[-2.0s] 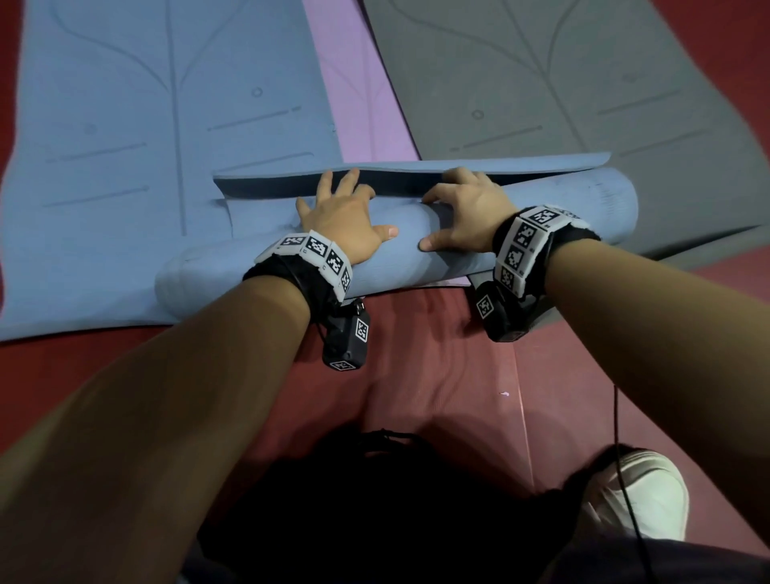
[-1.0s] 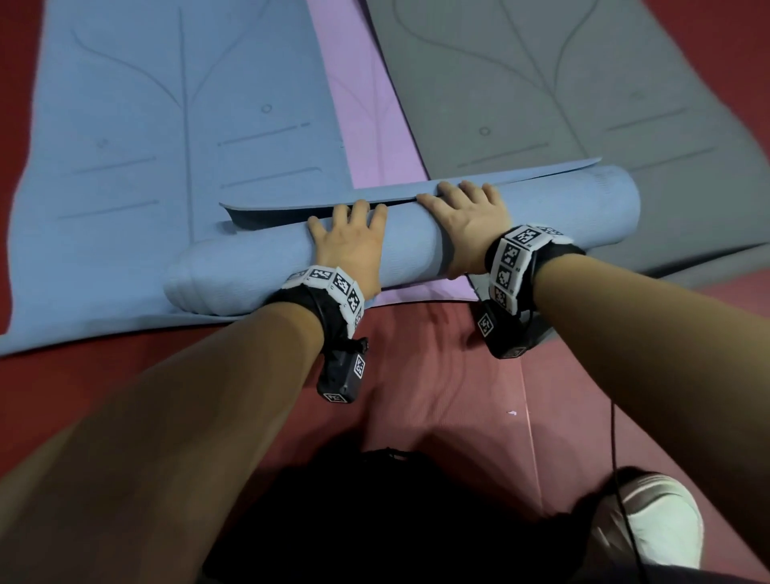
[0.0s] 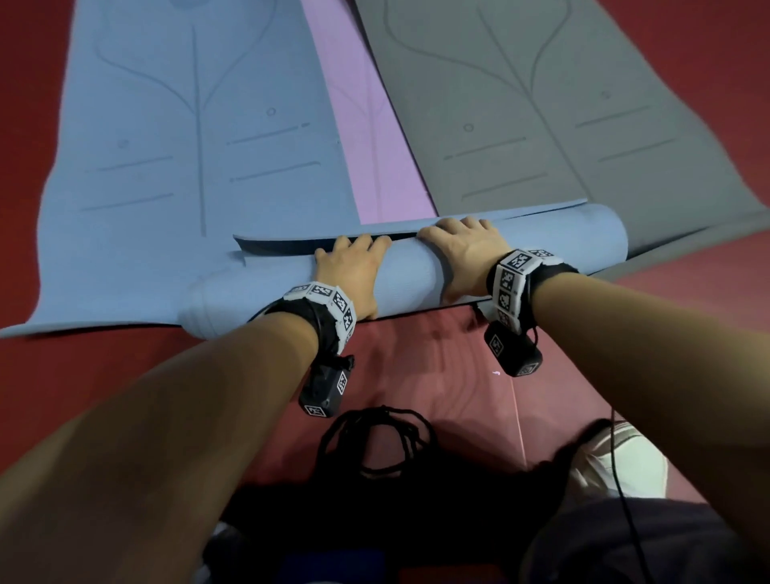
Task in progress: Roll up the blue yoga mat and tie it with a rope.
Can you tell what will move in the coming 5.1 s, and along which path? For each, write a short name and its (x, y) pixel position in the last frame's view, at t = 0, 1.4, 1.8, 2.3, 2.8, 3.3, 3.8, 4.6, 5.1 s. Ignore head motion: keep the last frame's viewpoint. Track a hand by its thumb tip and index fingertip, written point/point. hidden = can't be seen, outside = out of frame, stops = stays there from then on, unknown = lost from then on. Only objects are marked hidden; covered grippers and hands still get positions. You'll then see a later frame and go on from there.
ribbed blue yoga mat: (407, 270) (405, 261) (406, 263) (354, 250) (313, 289) (323, 285) (327, 283) (312, 281) (283, 235)
black rope loop: (379, 434) (379, 434) (379, 434) (379, 434) (379, 434) (379, 434) (362, 347) (372, 303) (375, 301)
black rope loop: hidden hidden hidden hidden hidden hidden (363, 381) (378, 368) (364, 375)
left hand: (370, 319)/(382, 244) (375, 305)/(375, 235) (388, 320)/(371, 236) (343, 304)/(334, 217) (313, 345)/(279, 271) (315, 345)/(280, 275) (313, 347)/(279, 280) (312, 339)/(280, 269) (271, 287)/(265, 202)
right hand: (445, 307)/(422, 236) (439, 290)/(424, 213) (437, 296)/(427, 231) (423, 284)/(410, 220) (365, 381)/(362, 370) (388, 410)/(379, 404) (359, 340)/(352, 343) (349, 300)/(338, 298) (357, 307)/(340, 301)

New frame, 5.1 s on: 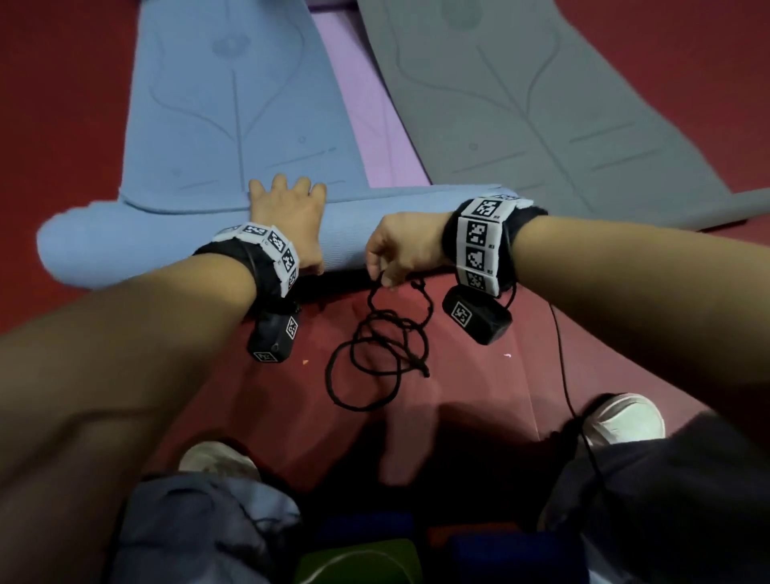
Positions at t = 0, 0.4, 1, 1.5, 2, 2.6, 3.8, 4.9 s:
ribbed blue yoga mat: (327, 231) (281, 145) (306, 139) (298, 130) (290, 162) (278, 184) (275, 194) (265, 204)
black rope loop: (399, 289) (390, 208) (421, 61) (409, 93) (403, 184) (382, 195) (411, 202) (378, 150)
black rope loop: (397, 337) (364, 261) (414, 210) (399, 218) (395, 250) (405, 269) (413, 278) (383, 296)
left hand: (318, 273)/(314, 205) (289, 196)/(317, 124) (301, 162)/(342, 115) (292, 153)/(333, 109) (290, 196)/(328, 143) (284, 228)/(314, 152) (282, 242)/(312, 170) (280, 259)/(302, 188)
right hand: (390, 283)/(376, 278) (377, 170)/(364, 175) outside (446, 23)/(405, 25) (381, 207)/(386, 177) (402, 234)/(389, 234) (424, 164)/(399, 138) (393, 165)/(381, 164)

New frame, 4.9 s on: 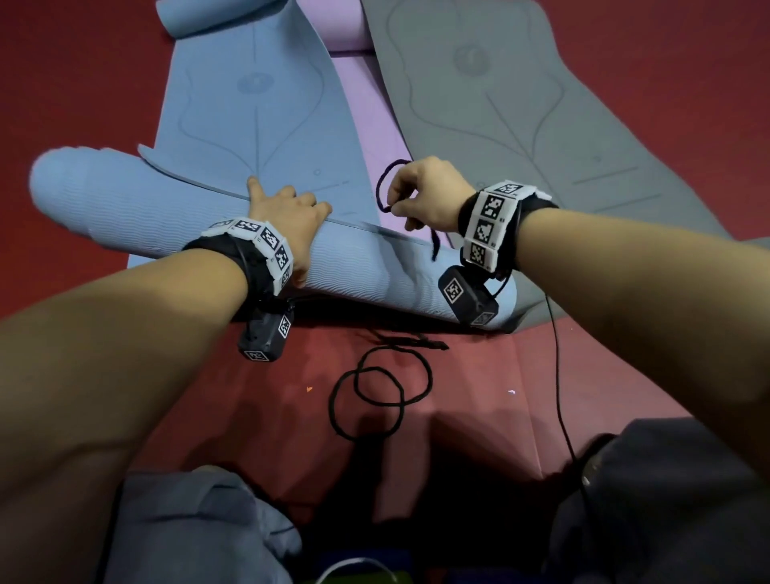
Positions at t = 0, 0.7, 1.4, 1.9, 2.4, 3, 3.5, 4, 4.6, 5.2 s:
ribbed blue yoga mat: (283, 238) (320, 185) (351, 115) (364, 54) outside outside outside outside (431, 5) (442, 45)
black rope loop: (391, 193) (415, 171) (431, 84) (449, 32) outside outside outside (491, 19) (500, 22) outside
left hand: (294, 290)/(318, 223) (332, 203)/(362, 175) (347, 148)/(392, 62) (376, 17)/outside outside outside outside outside outside outside
right hand: (405, 207)/(394, 206) (381, 207)/(396, 155) (374, 192)/(400, 116) (379, 140)/(406, 65) (425, 19)/outside (385, 33)/outside (388, 102)/(411, 12) outside outside outside

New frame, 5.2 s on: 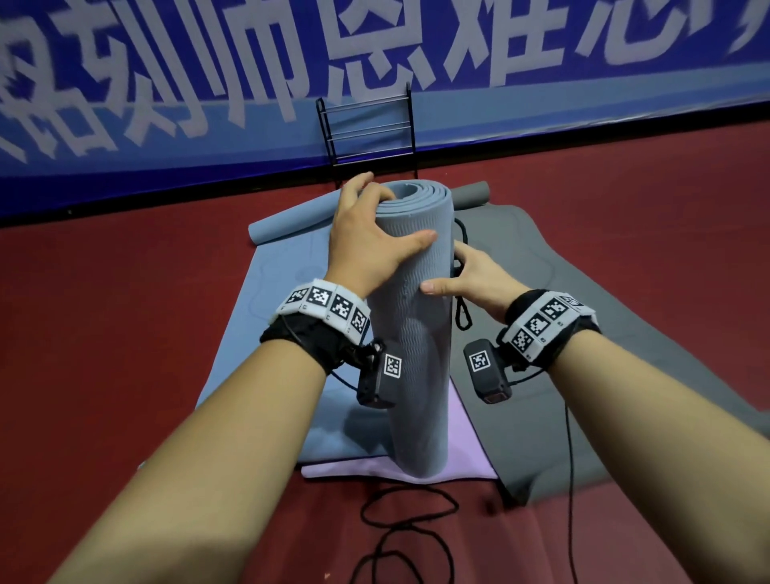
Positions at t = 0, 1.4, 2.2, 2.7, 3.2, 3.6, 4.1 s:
black rope loop: (462, 289) (397, 157) (399, 193) (404, 197) (403, 197) (402, 222) (417, 298)
left hand: (430, 234)/(398, 210) (429, 238)/(411, 217) (416, 219)/(375, 181) (397, 230)/(377, 198) (397, 213)/(361, 201) (386, 214)/(346, 217) (400, 309)/(375, 311)
right hand: (418, 286)/(422, 250) (419, 143)/(411, 147) (425, 196)/(435, 192) (425, 204)/(441, 195) (430, 231)/(437, 197) (418, 242)/(426, 234) (444, 301)/(457, 297)

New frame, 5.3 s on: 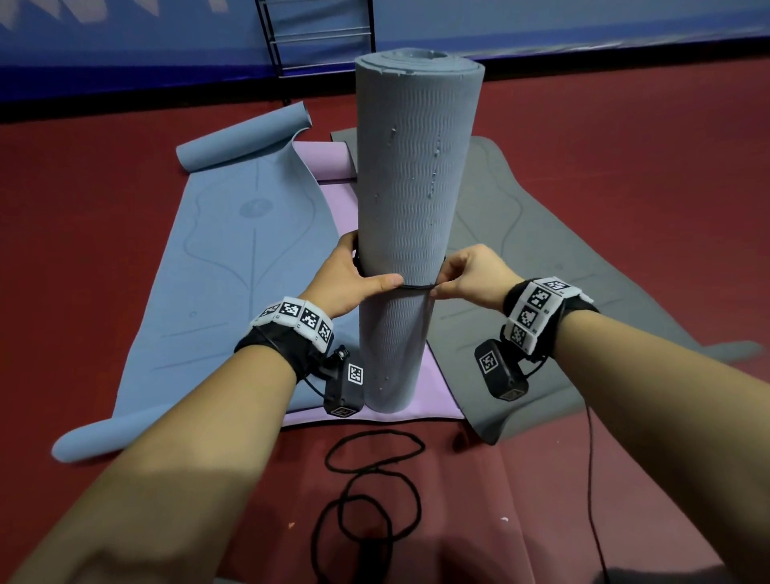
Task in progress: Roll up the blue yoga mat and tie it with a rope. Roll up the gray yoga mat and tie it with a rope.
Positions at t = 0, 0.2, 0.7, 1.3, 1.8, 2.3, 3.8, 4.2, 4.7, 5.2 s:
ribbed blue yoga mat: (403, 253) (413, 254) (414, 247) (404, 177) (241, 269) (38, 551) (65, 572) (65, 572) (65, 572) hidden
black rope loop: (413, 287) (419, 286) (414, 281) (404, 216) (232, 338) outside outside outside outside hidden
left hand: (396, 278)/(367, 234) (402, 281)/(375, 234) (424, 294)/(378, 223) (419, 198)/(362, 141) (221, 295)/(191, 247) outside (145, 489)/(134, 463) (308, 431)/(302, 412) (469, 398)/(458, 388) (519, 408)/(524, 407)
right hand: (434, 295)/(444, 290) (447, 284)/(457, 273) (438, 267)/(432, 221) (423, 181)/(420, 156) (283, 183)/(306, 184) (61, 417)/(94, 415) (214, 419)/(235, 402) (375, 396)/(383, 384) (524, 367)/(513, 351) (587, 375)/(566, 358)

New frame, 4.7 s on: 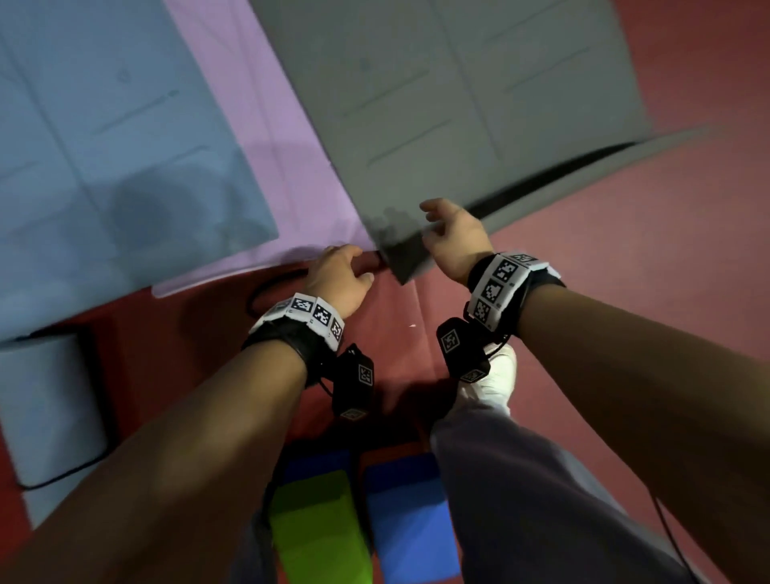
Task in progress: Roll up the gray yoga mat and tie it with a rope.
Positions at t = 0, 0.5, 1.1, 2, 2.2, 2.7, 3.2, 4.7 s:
gray yoga mat: (457, 96) (457, 96) (457, 96) outside outside (372, 27) (376, 51) (388, 87)
left hand: (371, 276)/(361, 256) (428, 251)/(435, 246) (434, 230)/(435, 213) (327, 262)/(331, 243) (342, 256)/(367, 216) (371, 243)/(364, 219) (376, 268)/(369, 243) (364, 265)/(372, 255)
right hand: (431, 236)/(422, 208) (505, 207)/(488, 182) (506, 198)/(497, 189) (461, 244)/(451, 230) (449, 236)/(436, 215) (462, 232)/(444, 201) (484, 236)/(462, 214) (479, 241)/(468, 232)

